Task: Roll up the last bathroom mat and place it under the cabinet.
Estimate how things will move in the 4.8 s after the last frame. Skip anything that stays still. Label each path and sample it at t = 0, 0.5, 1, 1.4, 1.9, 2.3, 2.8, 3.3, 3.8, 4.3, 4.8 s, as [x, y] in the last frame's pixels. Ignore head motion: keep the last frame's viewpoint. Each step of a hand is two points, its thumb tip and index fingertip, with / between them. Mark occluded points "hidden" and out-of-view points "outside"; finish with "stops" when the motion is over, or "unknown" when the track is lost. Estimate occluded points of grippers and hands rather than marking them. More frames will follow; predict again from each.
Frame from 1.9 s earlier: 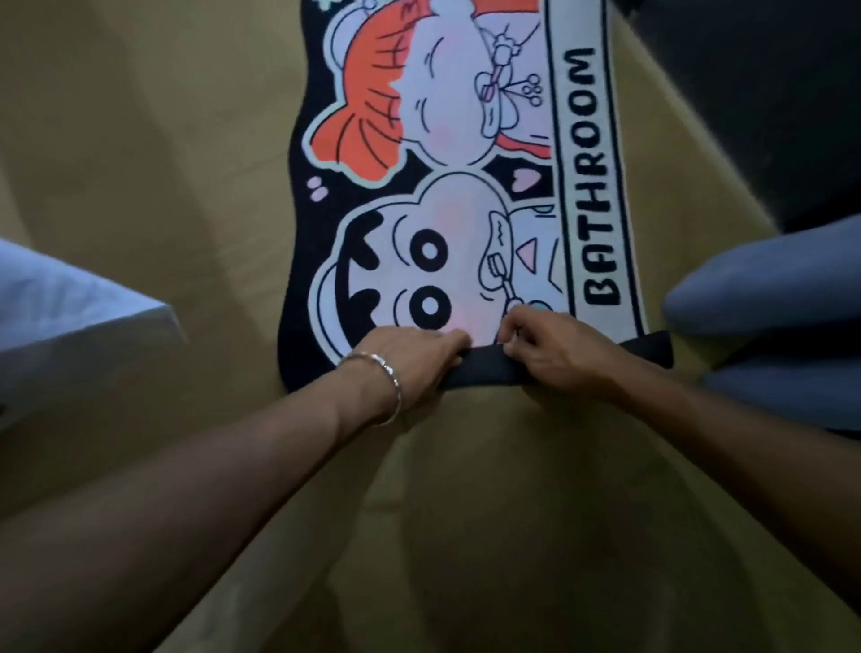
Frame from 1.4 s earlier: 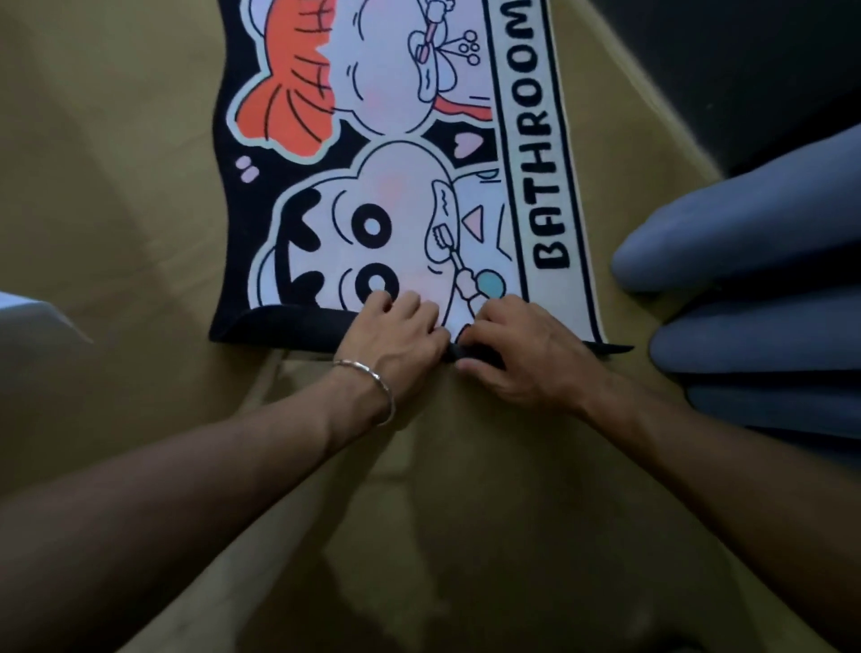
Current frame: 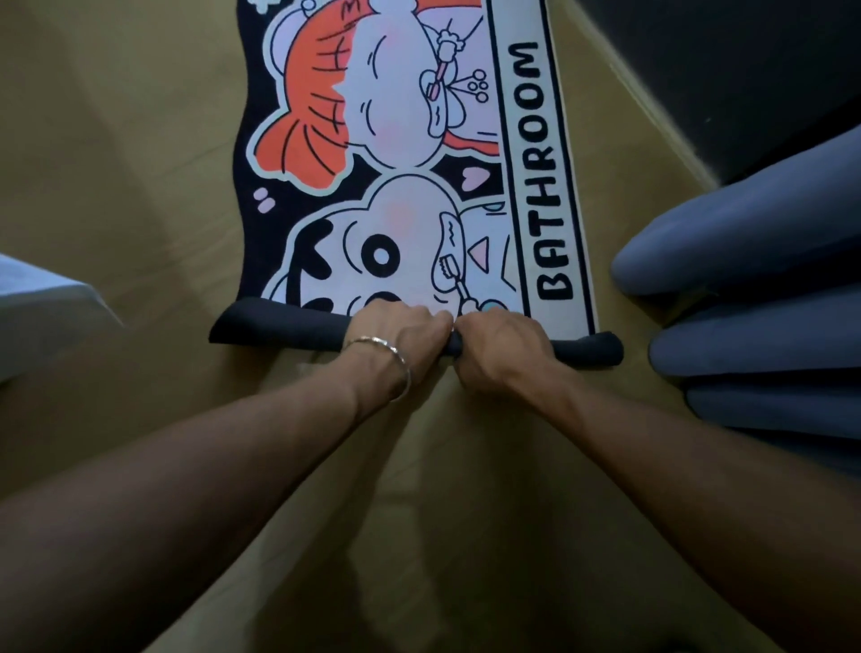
cartoon bathroom mat with dark backing: [410, 175] [411, 168] [407, 158] [410, 151] [404, 150] [400, 164] [404, 170] [402, 174] [403, 172] [400, 176] [402, 182]
left hand: [432, 326]/[431, 318] [430, 319]/[432, 305] [420, 313]/[419, 295] [423, 305]/[427, 284] [416, 306]/[416, 293] [427, 315]/[431, 294] [429, 326]/[422, 312] [420, 325]/[422, 294] [417, 322]/[408, 297] [408, 331]/[408, 303] [410, 322]/[409, 292]
right hand: [465, 351]/[460, 335] [454, 330]/[453, 319] [452, 324]/[447, 308] [454, 314]/[448, 300] [452, 310]/[439, 282] [460, 309]/[448, 284] [457, 326]/[442, 302] [457, 323]/[439, 307] [447, 314]/[431, 298] [437, 315]/[424, 287] [440, 325]/[422, 292]

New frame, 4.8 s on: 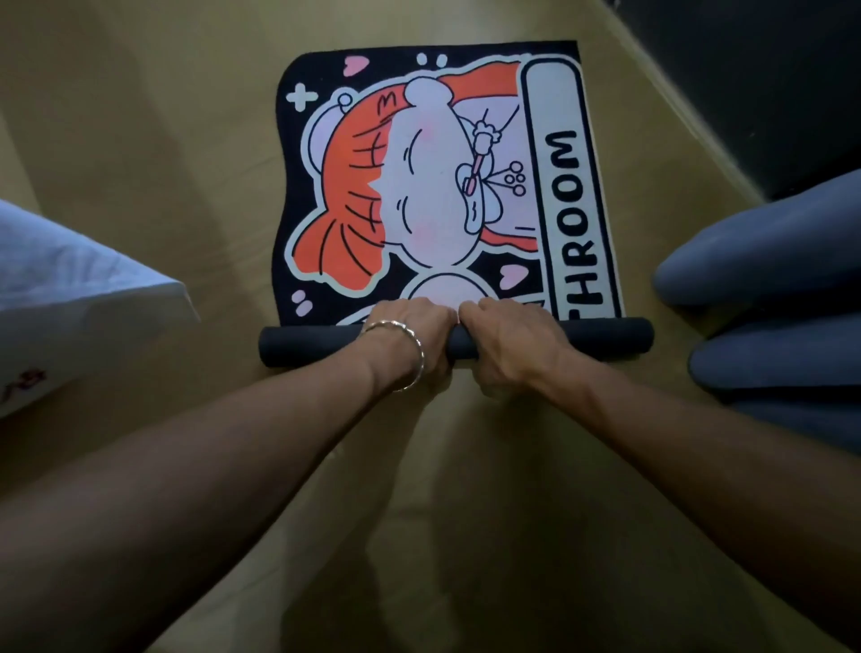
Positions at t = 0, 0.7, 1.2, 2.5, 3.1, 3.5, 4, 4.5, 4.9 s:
cartoon bathroom mat with dark backing: [447, 219] [439, 219] [437, 232] [443, 255] [441, 261] [436, 265] [434, 273] [447, 289] [446, 293]
left hand: [447, 357]/[446, 326] [437, 349]/[439, 318] [434, 368]/[435, 335] [431, 364]/[440, 322] [438, 382]/[444, 339] [439, 379]/[443, 338] [443, 373]/[441, 330] [448, 397]/[449, 355] [449, 391]/[439, 345]
right hand: [476, 361]/[460, 328] [473, 353]/[460, 324] [468, 371]/[456, 338] [466, 391]/[453, 346] [464, 368]/[452, 323] [465, 371]/[452, 324] [457, 364]/[452, 321] [469, 409]/[449, 355] [460, 405]/[446, 351]

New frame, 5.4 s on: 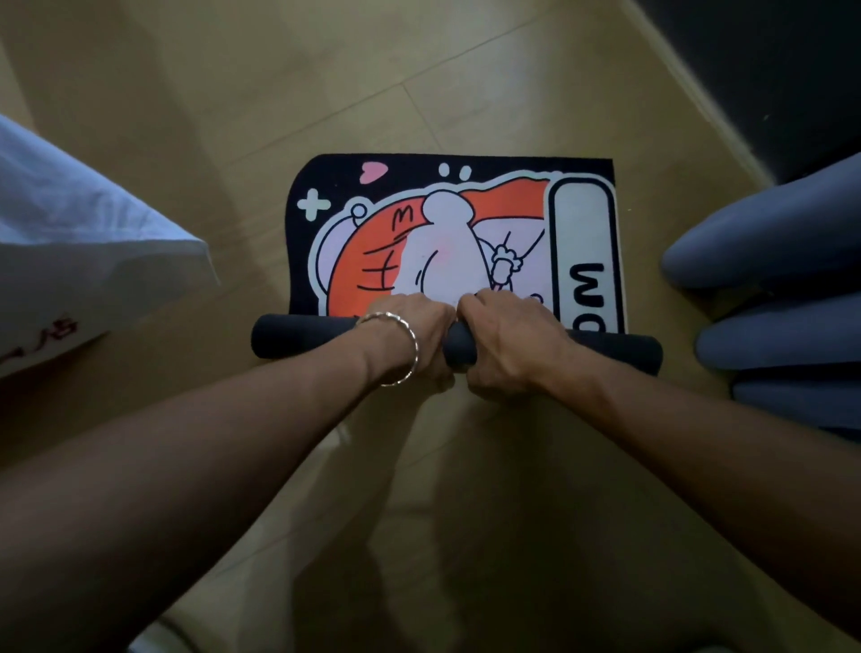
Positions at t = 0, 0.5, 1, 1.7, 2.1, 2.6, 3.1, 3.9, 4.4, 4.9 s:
cartoon bathroom mat with dark backing: [453, 269] [452, 276] [450, 277] [444, 279] [443, 287] [440, 304] [439, 307] [441, 284] [439, 221] [489, 244]
left hand: [453, 369]/[445, 327] [455, 371]/[451, 321] [458, 352]/[452, 300] [442, 341]/[439, 298] [444, 326]/[444, 278] [440, 345]/[440, 298] [439, 342]/[439, 290] [456, 320]/[431, 276] [468, 238]/[425, 216] [484, 181]/[480, 211]
right hand: [467, 366]/[459, 314] [466, 372]/[457, 320] [468, 357]/[460, 304] [467, 358]/[456, 301] [457, 353]/[451, 301] [444, 346]/[438, 281] [445, 324]/[440, 265] [443, 299]/[448, 232] [412, 190]/[478, 147] [452, 235]/[471, 206]

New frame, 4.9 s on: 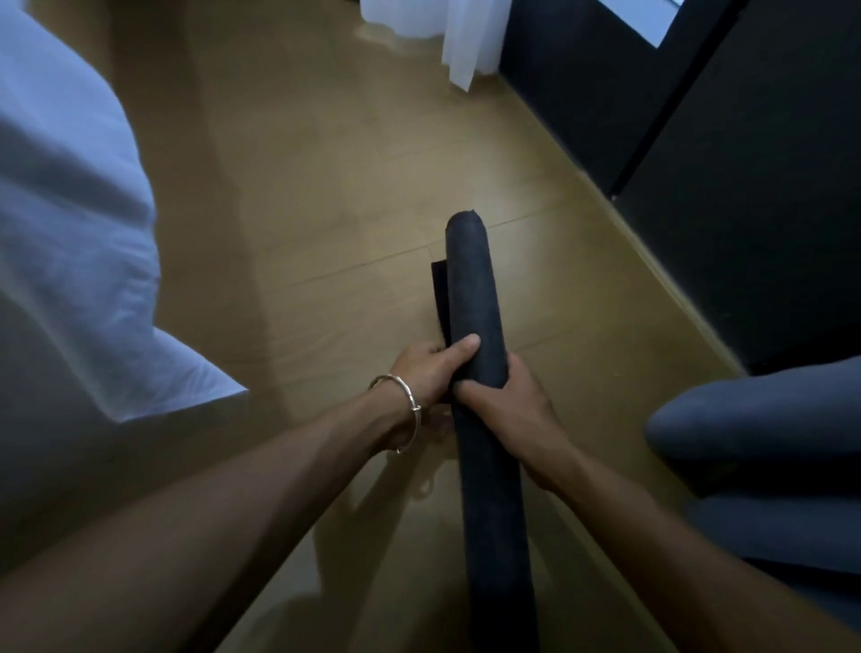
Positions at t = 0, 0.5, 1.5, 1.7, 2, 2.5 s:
cartoon bathroom mat with dark backing: [484, 393] [473, 376] [561, 305] [600, 278] [598, 240] [611, 243]
left hand: [484, 340]/[478, 362] [490, 324]/[454, 338] [512, 380]/[501, 296] [517, 371]/[509, 282] stops
right hand: [452, 382]/[471, 356] [449, 409]/[492, 320] [551, 328]/[562, 260] [589, 300]/[605, 234] [589, 266]/[597, 198] [606, 263]/[612, 206]

